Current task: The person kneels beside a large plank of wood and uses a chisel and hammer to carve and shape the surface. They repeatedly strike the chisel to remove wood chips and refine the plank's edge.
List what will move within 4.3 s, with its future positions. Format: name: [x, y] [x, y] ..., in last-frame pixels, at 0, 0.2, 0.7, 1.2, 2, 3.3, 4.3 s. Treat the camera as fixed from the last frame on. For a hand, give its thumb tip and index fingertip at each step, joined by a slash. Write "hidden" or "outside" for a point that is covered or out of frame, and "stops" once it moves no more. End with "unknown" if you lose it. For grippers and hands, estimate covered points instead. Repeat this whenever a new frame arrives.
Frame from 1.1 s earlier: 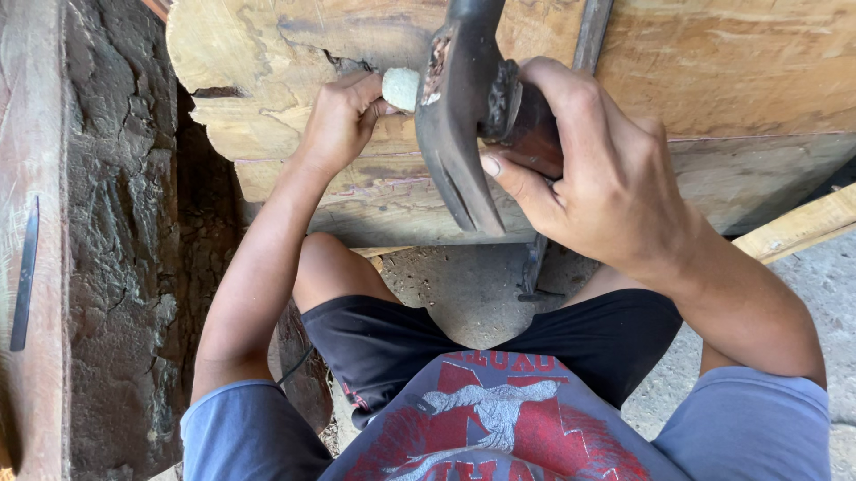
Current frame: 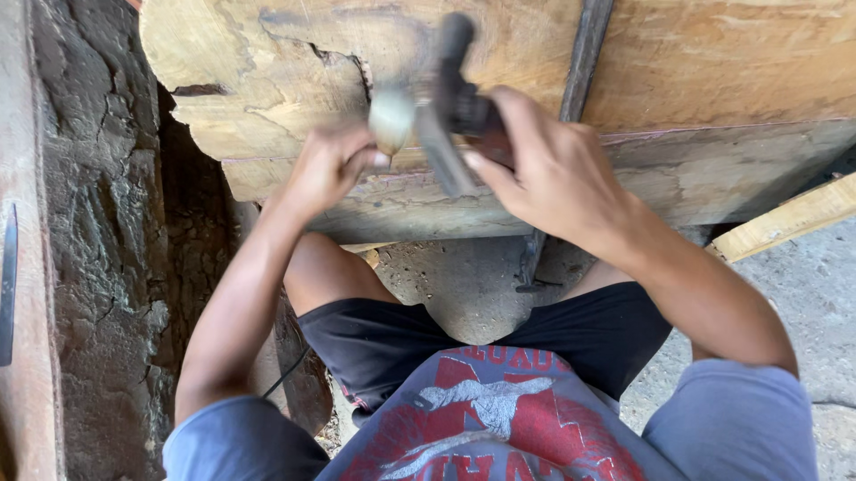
claw hammer with wooden handle: [464, 114] [546, 138] [572, 196] [621, 241] [690, 265] [533, 292] [468, 222]
wood chisel with pale handle: [388, 123] [273, 143] [310, 197] [479, 223] [420, 265] [399, 143] [393, 137]
left hand: [364, 147]/[375, 151] [330, 159]/[335, 154] [356, 180]/[333, 155] [489, 233]/[490, 219] [437, 268]/[434, 246] [413, 166]/[420, 142] [411, 132]/[404, 107]
right hand: [472, 154]/[486, 98] [539, 181]/[563, 131] [547, 231]/[566, 205] [592, 252]/[598, 219] [651, 297]/[660, 253] [490, 301]/[526, 282] [429, 248]/[486, 211]

